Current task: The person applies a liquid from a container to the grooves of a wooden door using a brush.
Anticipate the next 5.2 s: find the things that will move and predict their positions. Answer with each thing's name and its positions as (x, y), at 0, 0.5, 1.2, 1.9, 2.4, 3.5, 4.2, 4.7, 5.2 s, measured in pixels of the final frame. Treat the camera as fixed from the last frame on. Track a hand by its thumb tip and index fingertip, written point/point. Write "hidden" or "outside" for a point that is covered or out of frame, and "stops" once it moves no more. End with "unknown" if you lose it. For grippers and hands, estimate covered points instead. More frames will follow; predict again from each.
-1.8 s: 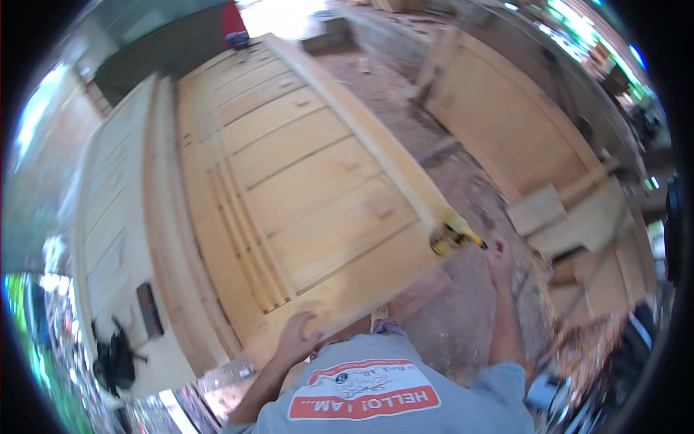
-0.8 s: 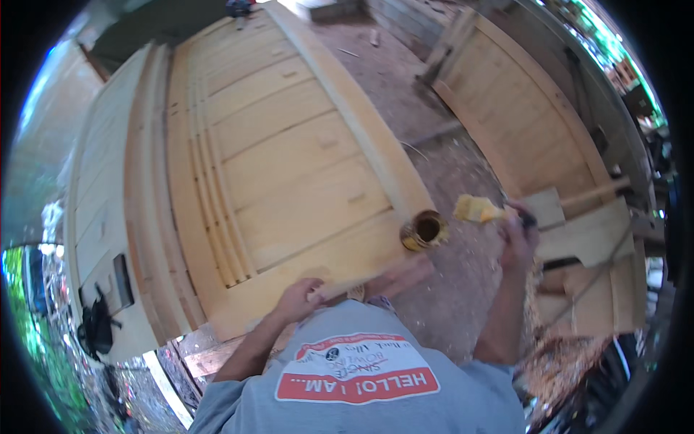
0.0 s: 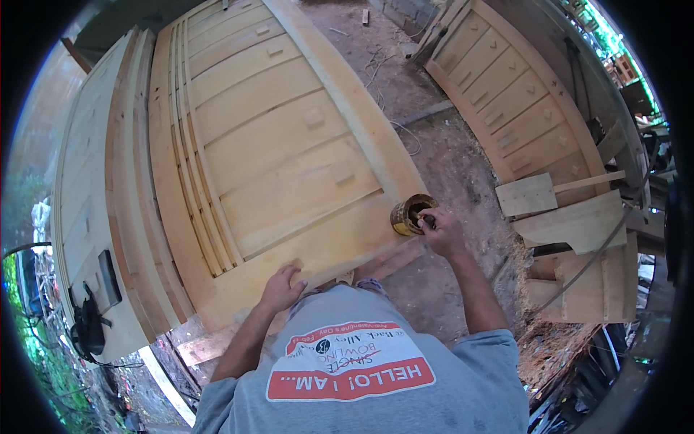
small open yellow tin can: (412, 215) (412, 215) (420, 213) (370, 232) (309, 260) (303, 265) stops
paintbrush with yellow and black handle: (425, 218) (424, 218) (427, 222) (374, 237) (295, 267) stops
left hand: (304, 283)/(297, 270) (328, 272)/(321, 256) (419, 245)/(412, 191) (371, 255)/(353, 220) (304, 287)/(268, 258) (300, 291)/(263, 260) stops
right hand: (421, 222)/(423, 213) (419, 223)/(420, 215) (425, 224)/(426, 216) (375, 244)/(371, 234) (301, 277)/(289, 268) (304, 285)/(288, 279) (300, 283)/(284, 276) (304, 290)/(285, 274) (296, 283)/(284, 272)

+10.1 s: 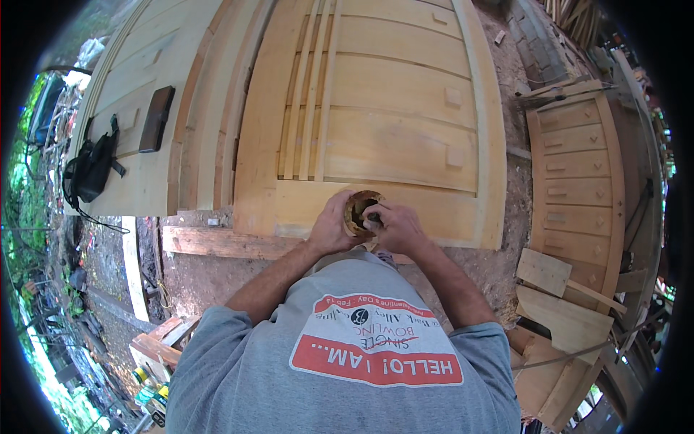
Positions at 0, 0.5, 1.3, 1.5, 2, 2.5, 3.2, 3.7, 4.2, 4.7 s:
paintbrush with yellow and black handle: (372, 218) (373, 218) (375, 216) (375, 215) (373, 217) (378, 213) (375, 211) (369, 217) (375, 211) (387, 210)
right hand: (370, 224)/(368, 213) (371, 221)/(369, 211) (370, 221)/(368, 210) (371, 221)/(369, 211) (371, 221)/(367, 211) (374, 222)/(369, 214) (372, 221)/(367, 212) (372, 222)/(366, 214) (372, 220)/(367, 211) (386, 212)/(391, 204)

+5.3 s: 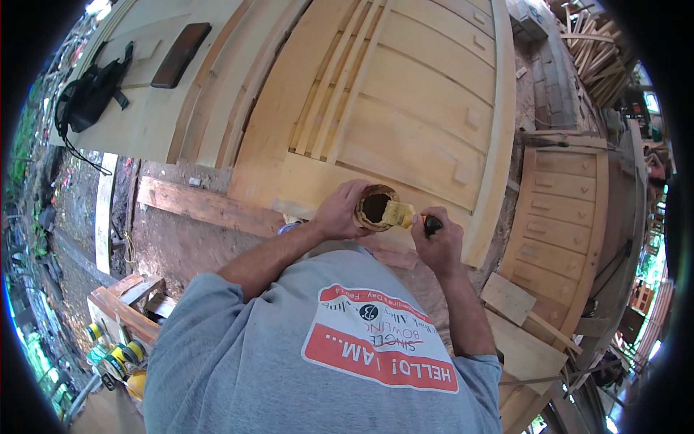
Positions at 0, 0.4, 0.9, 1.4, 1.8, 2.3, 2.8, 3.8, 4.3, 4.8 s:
small open yellow tin can: (375, 208) (377, 207) (377, 209) (376, 208) (377, 208) (358, 201) (282, 163) (258, 149) stops
paintbrush with yellow and black handle: (411, 218) (420, 219) (403, 222) (418, 224) (437, 207) (436, 206) (421, 195) (406, 180) (406, 139) (404, 24)
left hand: (375, 228)/(371, 183) (377, 229)/(371, 185) (376, 229)/(371, 184) (376, 230)/(372, 184) (376, 230)/(372, 184) (358, 224)/(351, 178) (294, 188)/(262, 147) (242, 82)/(235, 58) outside outside
right hand: (416, 218)/(425, 216) (425, 220)/(433, 218) (415, 238)/(411, 227) (433, 239)/(430, 228) (458, 212)/(457, 206) (466, 211)/(455, 205) (455, 198)/(443, 194) (442, 191)/(427, 180) (423, 136)/(419, 135) (408, 21)/(407, 23)

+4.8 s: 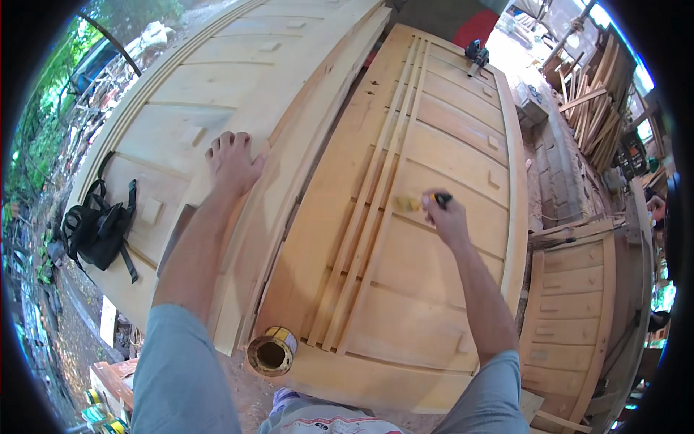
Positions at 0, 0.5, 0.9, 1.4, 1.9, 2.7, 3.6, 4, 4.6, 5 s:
paintbrush with yellow and black handle: (421, 202) (389, 145) (370, 210) (371, 187) (394, 169) (380, 191) (368, 242) (345, 317) (330, 342) (342, 321)
right hand: (425, 200)/(424, 199) (392, 144)/(393, 140) (375, 206)/(375, 200) (375, 190)/(376, 183) (401, 167)/(400, 164) (380, 201)/(381, 194) (367, 255)/(369, 245) (345, 318)/(345, 309) (339, 345)/(336, 335) (349, 330)/(346, 321)

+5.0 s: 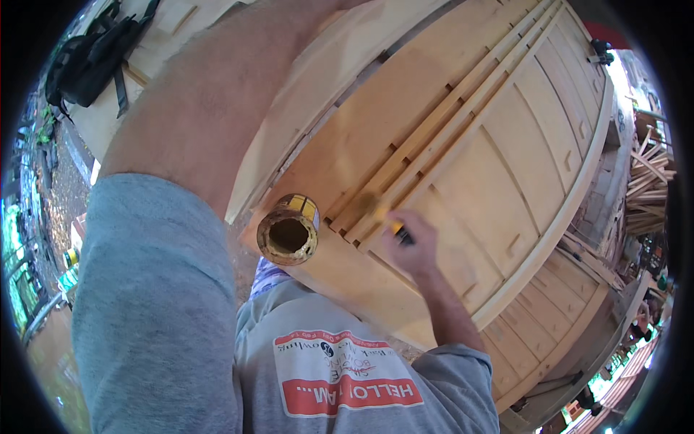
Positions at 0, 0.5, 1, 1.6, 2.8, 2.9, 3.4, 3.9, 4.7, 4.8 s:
paintbrush with yellow and black handle: (386, 218) (423, 208) (400, 239) (382, 245) (440, 165) (417, 195) (471, 133) (507, 89) (504, 79) (486, 91)
right hand: (388, 232)/(391, 220) (415, 226)/(420, 215) (397, 243)/(402, 233) (393, 248)/(395, 239) (442, 170)/(448, 165) (426, 189)/(431, 184) (469, 138)/(474, 133) (504, 89)/(506, 89) (506, 79)/(506, 80) (493, 84)/(493, 87)

